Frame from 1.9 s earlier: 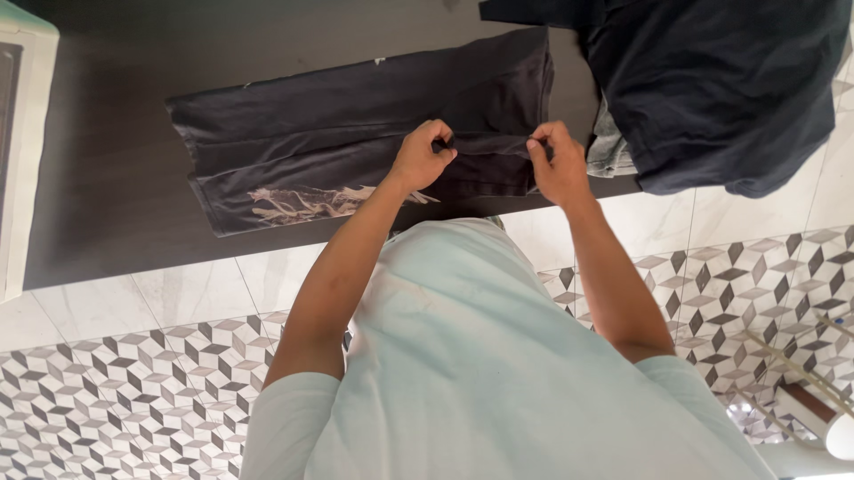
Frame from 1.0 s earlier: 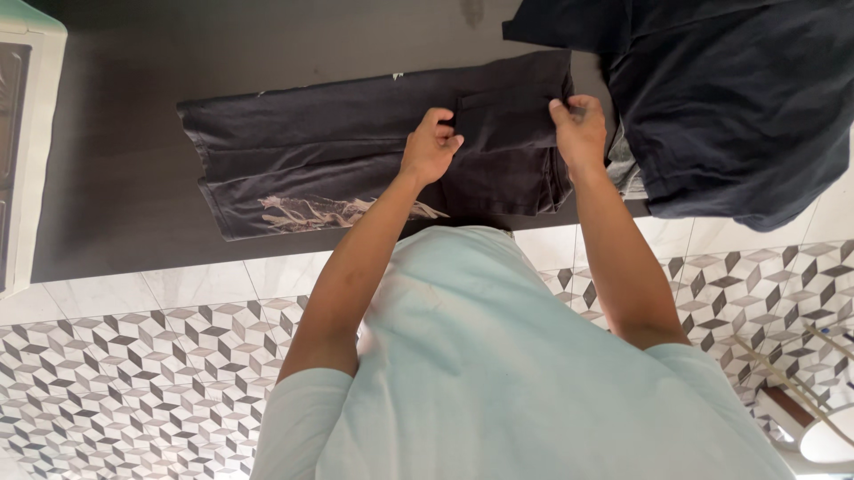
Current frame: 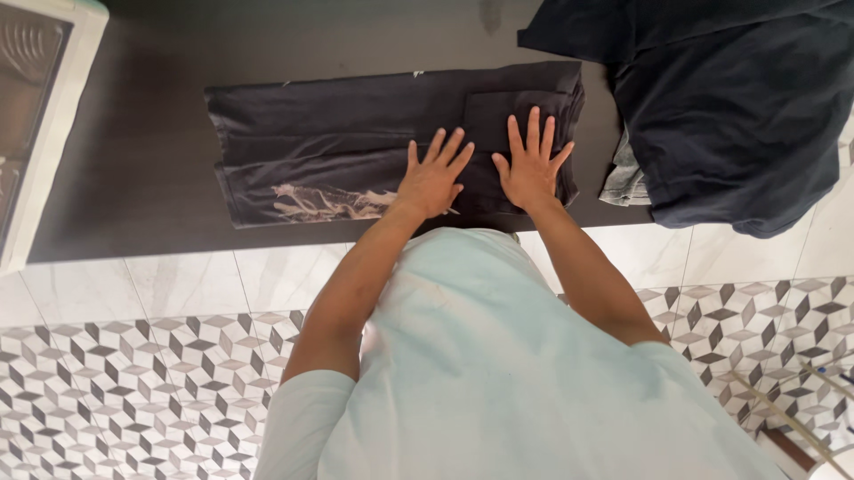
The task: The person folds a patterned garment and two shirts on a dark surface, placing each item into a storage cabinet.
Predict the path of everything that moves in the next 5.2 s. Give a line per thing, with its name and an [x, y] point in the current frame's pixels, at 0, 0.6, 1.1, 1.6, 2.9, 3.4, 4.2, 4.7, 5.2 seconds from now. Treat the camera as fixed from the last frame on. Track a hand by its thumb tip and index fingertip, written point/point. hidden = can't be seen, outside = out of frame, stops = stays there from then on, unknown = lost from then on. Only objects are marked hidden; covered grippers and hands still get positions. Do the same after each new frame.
black T-shirt with lion print: [394, 144] [408, 129] [401, 91] [375, 67] [295, 121] [321, 114] [307, 124] [298, 102] [309, 105]
left hand: [458, 185]/[467, 142] [336, 192]/[306, 168] [346, 216]/[313, 193] [303, 208]/[280, 187] [182, 132]/[186, 111] [223, 99]/[216, 85] [190, 170]/[198, 161] [206, 109]/[202, 104] [227, 89]/[221, 83]
right hand: [496, 152]/[514, 115] [483, 148]/[497, 109] [466, 74]/[463, 29] [440, 71]/[432, 22] [291, 207]/[294, 204] [343, 190]/[352, 186] [320, 238]/[324, 229] [353, 171]/[361, 167] [363, 149]/[364, 152]

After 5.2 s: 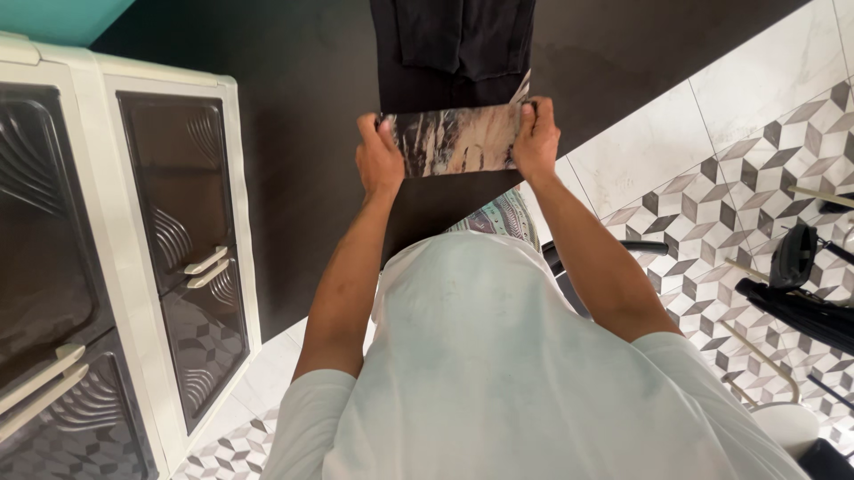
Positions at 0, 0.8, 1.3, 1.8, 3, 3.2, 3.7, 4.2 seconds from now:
left hand: [385, 121]/[377, 119] [462, 181]/[453, 128] [411, 181]/[413, 155] [385, 201]/[389, 188] [384, 120]/[379, 125] [382, 121]/[372, 115] [448, 168]/[427, 116] [401, 178]/[404, 161]
right hand: [528, 103]/[527, 106] [465, 166]/[476, 122] [502, 180]/[509, 145] [528, 187]/[526, 178] [532, 98]/[535, 112] [529, 96]/[537, 104] [480, 153]/[505, 102] [518, 174]/[519, 151]

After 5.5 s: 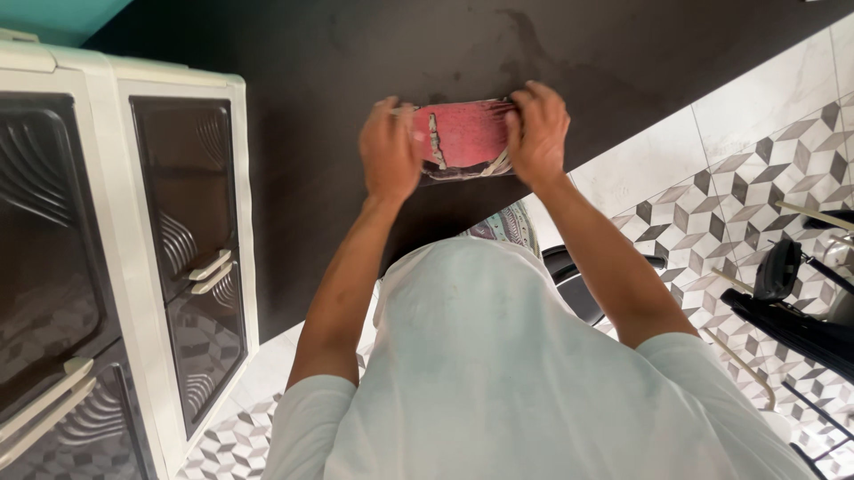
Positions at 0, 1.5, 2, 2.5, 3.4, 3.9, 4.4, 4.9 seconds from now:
black T-shirt with lion print: [463, 137] [452, 120] [452, 120] [452, 120] [451, 108] [454, 116] [330, 240] [301, 288]
smoky plastic cabinet door: [208, 347] [208, 347] [271, 328] [363, 342] [357, 328] stops
smoky plastic cabinet door: [185, 183] [185, 183] [234, 198] [309, 82] outside stops
left hand: [419, 133]/[407, 104] [333, 243]/[301, 250] [318, 242]/[283, 250] [420, 331]/[414, 350] [425, 167]/[407, 186] [429, 180]/[427, 179] [345, 294]/[342, 290] [282, 315]/[283, 319]
right hand: [510, 117]/[515, 94] [344, 173]/[305, 163] [315, 237]/[279, 229] [385, 141]/[380, 117] [456, 58]/[447, 35] [444, 72]/[433, 54] [274, 214]/[274, 212] [199, 283]/[206, 286]

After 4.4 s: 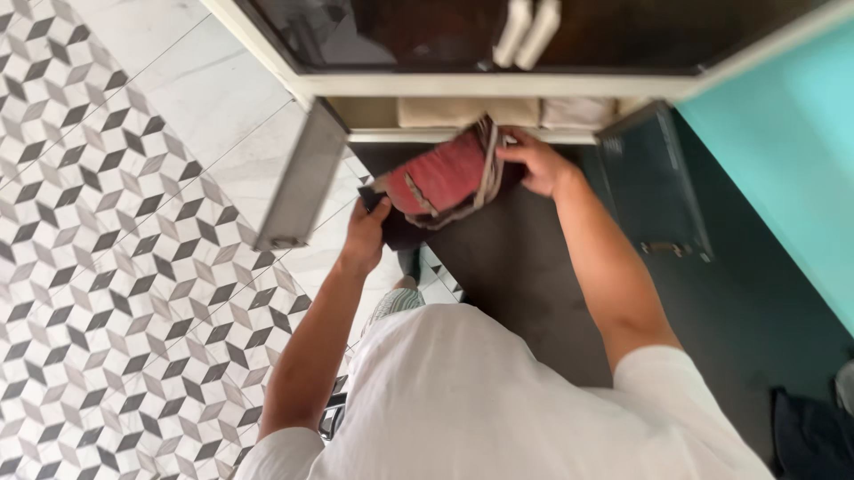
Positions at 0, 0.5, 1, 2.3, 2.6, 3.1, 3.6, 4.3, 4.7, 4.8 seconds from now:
black T-shirt with lion print: [440, 180] [355, 81] hidden [401, 85] [401, 85] [401, 85] hidden hidden hidden hidden
smoky plastic cabinet door: [304, 176] [304, 176] [304, 176] [304, 176] [359, 152] [516, 110] [610, 112] outside stops
smoky plastic cabinet door: [654, 180] [654, 180] [654, 180] [654, 180] [654, 180] [654, 180] [654, 180] [769, 184] [790, 169] [807, 166]
left hand: [388, 201]/[387, 190] [335, 59]/[322, 49] [345, 35]/[347, 27] [345, 210]/[332, 190] [349, 227]/[316, 190] [525, 191]/[531, 156] [642, 178]/[630, 178] [833, 379]/[831, 338] [800, 259]/[819, 230] [794, 270]/[814, 242]
right hand: [503, 148]/[495, 133] outside [357, 3]/outside [384, 104]/[382, 78] [480, 193]/[480, 169] [633, 351]/[645, 336] [655, 434]/[672, 430] [630, 443]/[646, 441] outside outside

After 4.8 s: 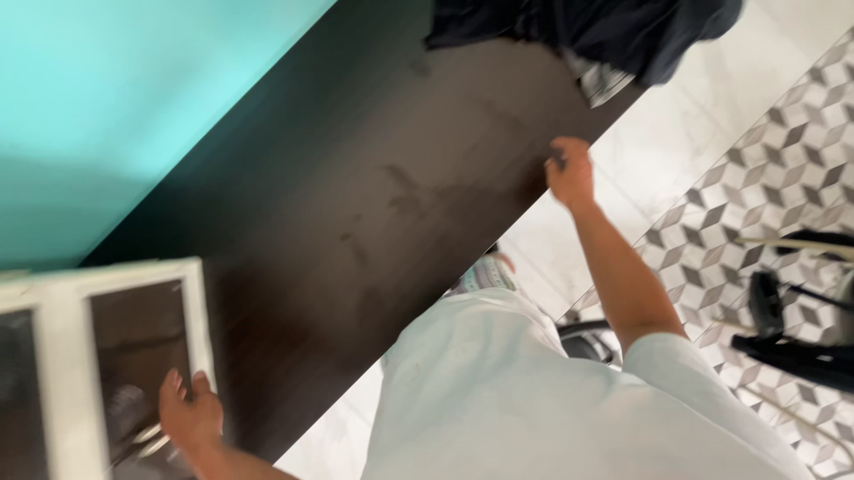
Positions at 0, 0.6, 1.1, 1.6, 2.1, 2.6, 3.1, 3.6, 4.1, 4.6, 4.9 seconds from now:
plain black T-shirt: [607, 29] outside outside [425, 115] [363, 167] [371, 170] [364, 158] [206, 121] [325, 147] [363, 168] [368, 169]
smoky plastic cabinet door: [141, 357] [168, 344] stops
left hand: [201, 372]/[175, 369] [343, 230]/[325, 215] [512, 184]/[518, 156] [279, 222]/[294, 195] [371, 286]/[343, 302] [342, 323]/[341, 312] [263, 283]/[265, 276] [14, 332]/[9, 314] [289, 279]/[291, 283] [329, 305]/[331, 309] [325, 308]/[321, 310]
right hand: [552, 162]/[557, 143] [601, 93]/[604, 80] [474, 161]/[470, 150] [508, 134]/[505, 111] [499, 118]/[501, 82] [537, 64]/[511, 78] [504, 26]/[505, 30] outside [522, 91]/[515, 92] [548, 138]/[544, 142] [550, 128]/[538, 134]

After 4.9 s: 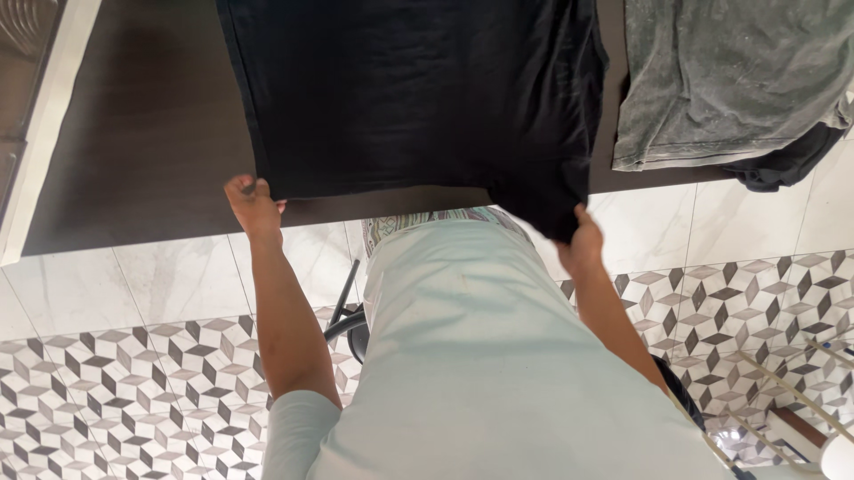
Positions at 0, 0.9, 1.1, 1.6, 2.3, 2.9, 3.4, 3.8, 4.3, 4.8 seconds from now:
plain black T-shirt: [420, 96] [422, 45] [416, 58] [415, 61] [422, 91] [402, 78] [413, 78] [410, 80] [409, 81] [425, 67]
left hand: [261, 181]/[253, 179] [245, 87]/[248, 88] [252, 90]/[240, 86] [270, 137]/[259, 133] [266, 180]/[261, 185] [474, 107]/[454, 80] [483, 84]/[476, 81] [485, 99]/[486, 96] [443, 135]/[444, 123] [276, 14]/outside
right hand: [582, 203]/[566, 197] [628, 3]/[608, 2] outside [586, 107]/[593, 101] [611, 147]/[620, 136] [569, 60]/[582, 33] [555, 55]/[573, 34] [576, 75]/[573, 67] [595, 97]/[589, 84] outside

